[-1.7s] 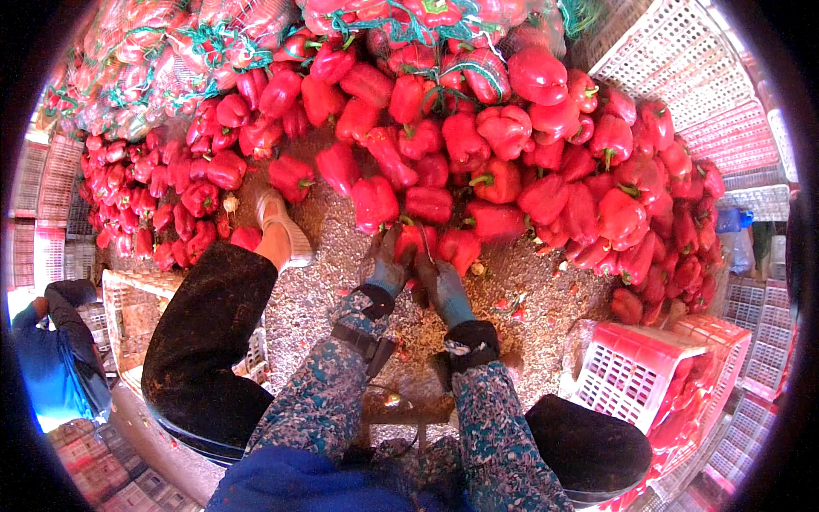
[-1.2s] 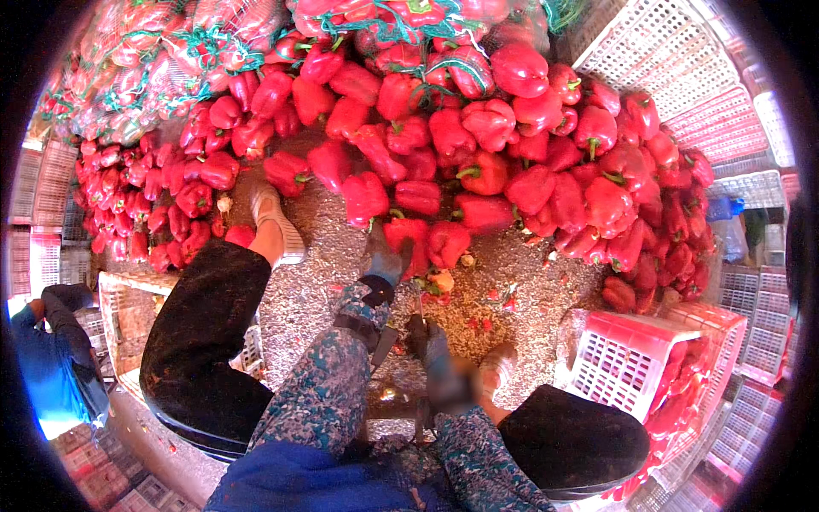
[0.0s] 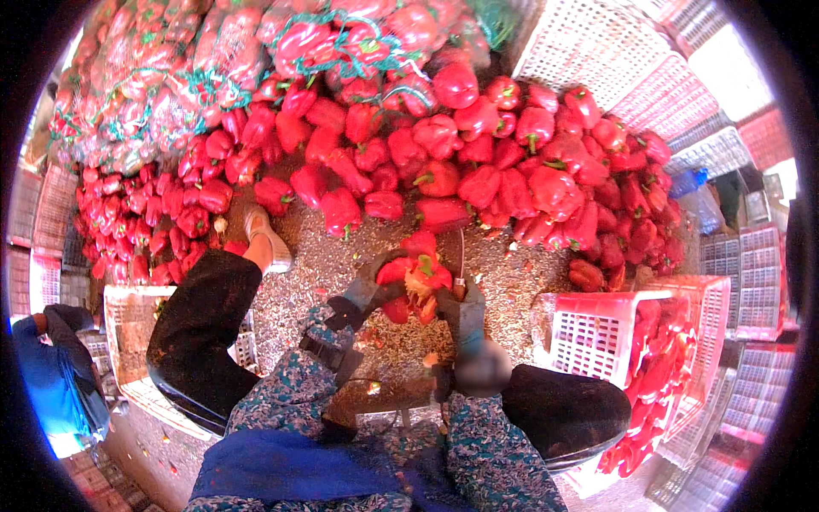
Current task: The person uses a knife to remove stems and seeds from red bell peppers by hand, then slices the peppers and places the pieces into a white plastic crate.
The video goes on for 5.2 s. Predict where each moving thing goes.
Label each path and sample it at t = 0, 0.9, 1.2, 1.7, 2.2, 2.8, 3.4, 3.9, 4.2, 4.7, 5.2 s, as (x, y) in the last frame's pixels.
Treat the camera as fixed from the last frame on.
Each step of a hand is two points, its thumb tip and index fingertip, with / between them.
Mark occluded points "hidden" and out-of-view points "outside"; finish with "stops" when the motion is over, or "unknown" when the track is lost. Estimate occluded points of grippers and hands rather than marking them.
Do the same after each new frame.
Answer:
curved knife: (461, 262) (558, 296) (551, 294) (579, 299) (524, 285) (521, 298) (534, 299) (578, 306) (549, 289) (597, 322) (590, 403)
red bell pepper: (412, 284) (517, 297) (509, 303) (496, 314) (452, 286) (455, 300) (481, 317) (533, 303) (502, 291) (548, 245) (669, 317)
pepper core with green stem: (426, 266) (547, 312) (544, 317) (539, 329) (528, 298) (514, 261) (514, 261) (514, 261) hidden hidden hidden
left hand: (408, 287)/(404, 253) (478, 334)/(519, 308) (474, 349)/(517, 328) (475, 321)/(478, 276) (420, 282)/(413, 230) (442, 323)/(437, 282) (443, 352)/(465, 312) (369, 230)/(384, 191) (419, 247)/(425, 218) (510, 245)/(521, 244) (651, 303)/(685, 303)
right hand: (439, 290)/(445, 272) (536, 317)/(521, 292) (518, 307)/(512, 292) (534, 324)/(522, 316) (495, 318)/(499, 292) (483, 315)/(479, 322) (492, 331)/(488, 324) (539, 323)/(540, 328) (509, 316)/(499, 313) (577, 342)/(618, 321) (590, 376)/(613, 355)

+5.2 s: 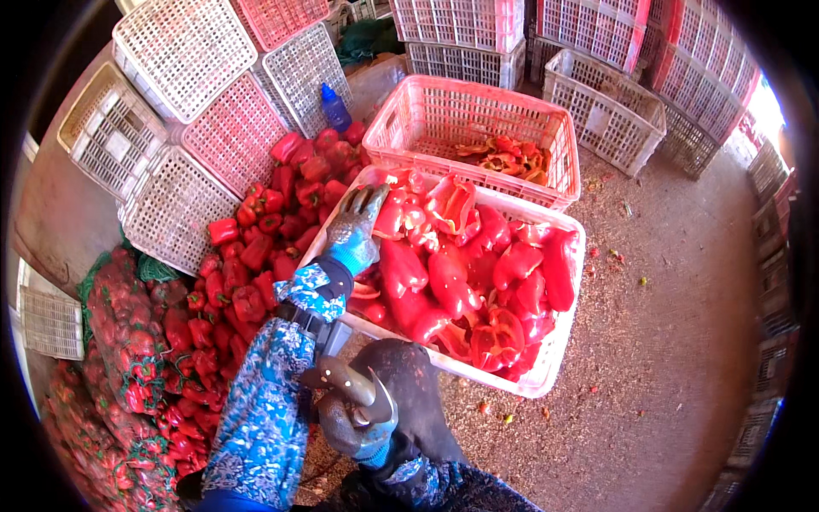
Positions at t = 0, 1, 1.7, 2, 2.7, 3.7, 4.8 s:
curved knife: (376, 401) (370, 377) (356, 368) (390, 361) (389, 349) (401, 356) (324, 344)
red bell pepper: (397, 212) (398, 202) (402, 190) (425, 187) (454, 207) (383, 194) hidden
left hand: (378, 233)/(384, 186) (354, 259)/(351, 208) (390, 204)/(395, 166) (415, 203)/(422, 168) (441, 193)/(448, 181) (399, 309)/(422, 267) (301, 407)/(294, 409)
right hand: (319, 406)/(320, 370) (317, 391)/(318, 353) (311, 389)/(314, 349) (337, 379)/(340, 339) (338, 372)/(338, 331) (336, 390)/(328, 355) (321, 388)/(320, 361)

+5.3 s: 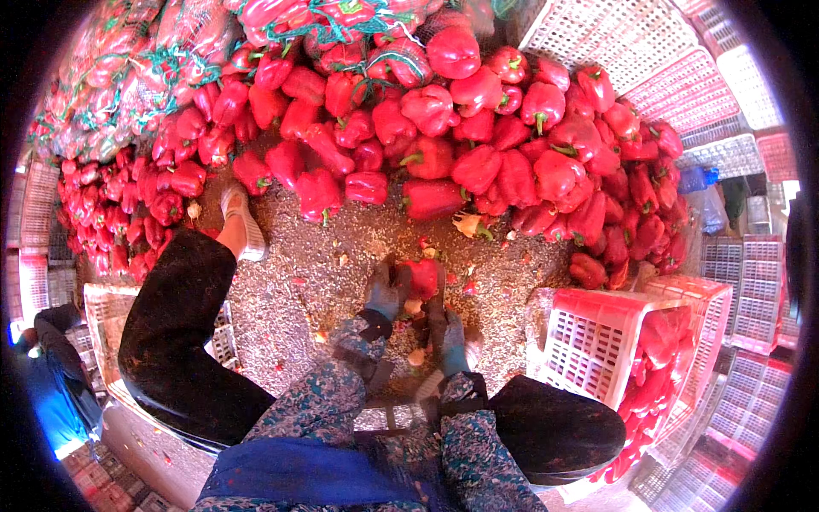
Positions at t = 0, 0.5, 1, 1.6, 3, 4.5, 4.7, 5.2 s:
curved knife: (440, 284) (431, 283) (420, 318) (454, 281) hidden (542, 256) (481, 288) (469, 314)
red bell pepper: (420, 278) (418, 276) (414, 277) (425, 275) (460, 262) (486, 276) (428, 337) (421, 353)
pale pepper core: hidden hidden hidden hidden (493, 259) (503, 267) (435, 318) (429, 344)
left hand: (403, 268)/(388, 251) (414, 270)/(395, 256) (408, 268)/(394, 258) (424, 269)/(401, 251) (427, 252)/(439, 256) (540, 200)/(548, 175) (458, 290)/(473, 302) (446, 315)/(468, 298)
right hand: (433, 304)/(424, 314) (433, 312)/(437, 303) (414, 339)/(426, 324) (450, 298)/(456, 289) (515, 285)/(502, 294) (512, 283)/(512, 288) (470, 327)/(464, 314) (452, 348)/(457, 328)

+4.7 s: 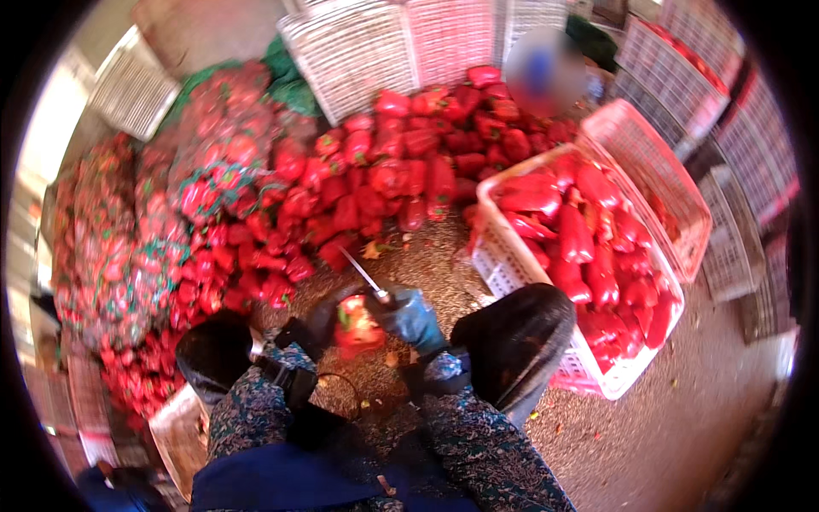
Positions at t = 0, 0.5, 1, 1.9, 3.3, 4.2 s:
curved knife: (366, 275) (375, 297) (363, 311) (357, 342) hidden hidden
red bell pepper: (357, 325) (361, 339) (352, 349) (350, 345) (369, 288) (595, 274)
pale pepper core: (352, 310) (362, 330) (355, 342) (357, 356) hidden hidden
left hand: (354, 285)/(377, 289) (348, 301)/(369, 288) (344, 318)/(360, 299) (343, 326)/(356, 310) (358, 255)/(371, 232) (580, 286)/(607, 257)
right hand: (376, 303)/(371, 298) (379, 325)/(377, 311) (362, 345)/(361, 339) (347, 372)/(351, 345) (420, 295)/(408, 294) (399, 286)/(388, 286)

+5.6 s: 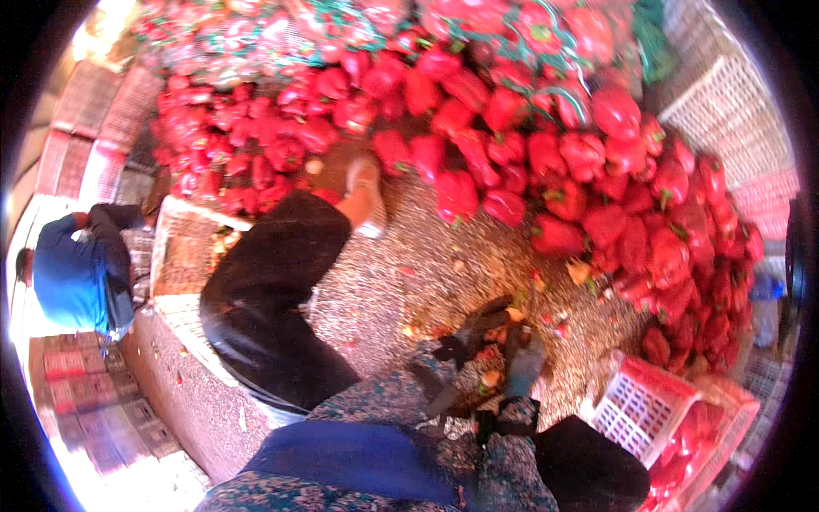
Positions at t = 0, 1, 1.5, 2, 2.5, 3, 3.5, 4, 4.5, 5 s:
curved knife: hidden (677, 487) (672, 443) (662, 420) (629, 356) (623, 369) outside outside (691, 474) (645, 371)
red bell pepper: (456, 196) (456, 196) (456, 196) (456, 196) (456, 196) (456, 196) (456, 196) (456, 196) (457, 201) (494, 251)
pepper core with green stem: (580, 273) (580, 273) (580, 273) (588, 277) (568, 369) (551, 389) (449, 293) (370, 210) (328, 167) (328, 167)
left hand: (503, 312)/(508, 301) (506, 320)/(521, 286) (488, 349)/(499, 339) (570, 298)/(592, 276) (560, 386)/(593, 339) (556, 412)/(579, 367) (455, 315)/(462, 262) (293, 157)/(291, 132) (459, 204)/(442, 180) (476, 274)/(492, 252)
right hand: (512, 331)/(520, 330) (647, 471)/(664, 453) (643, 432)/(643, 419) (634, 413)/(637, 397) (597, 378)/(602, 368) (583, 381)/(578, 371) outside/(665, 509) outside (668, 435)/(690, 430) (615, 386)/(616, 368)

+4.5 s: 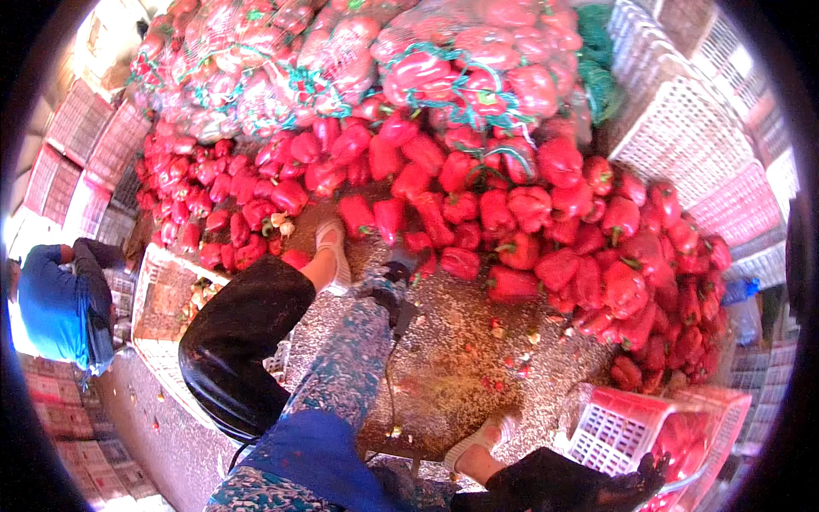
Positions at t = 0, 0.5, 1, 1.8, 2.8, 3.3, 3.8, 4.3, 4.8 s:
curved knife: (678, 484) (614, 396) (490, 353) (467, 329) (461, 347) (456, 362) (443, 377) (493, 335) (486, 343)
red bell pepper: (418, 251) (455, 298) (455, 306) (456, 320) (462, 336) (465, 337) (457, 338) (471, 351) (459, 353)
left hand: (421, 253)/(405, 230) (439, 320)/(453, 298) (456, 309)/(446, 278) (454, 316)/(444, 312) (458, 328)/(451, 322) (461, 329)/(451, 323) (464, 327)/(450, 319) (468, 344)/(462, 317) (461, 356)/(466, 326)
right hand: (645, 453)/(670, 444) (582, 415)/(583, 398) (474, 364)/(474, 367) (452, 350)/(464, 345) (448, 366)/(459, 363) (440, 382)/(447, 380) (432, 387)/(442, 389) (475, 345)/(493, 351) (472, 353)/(482, 356)

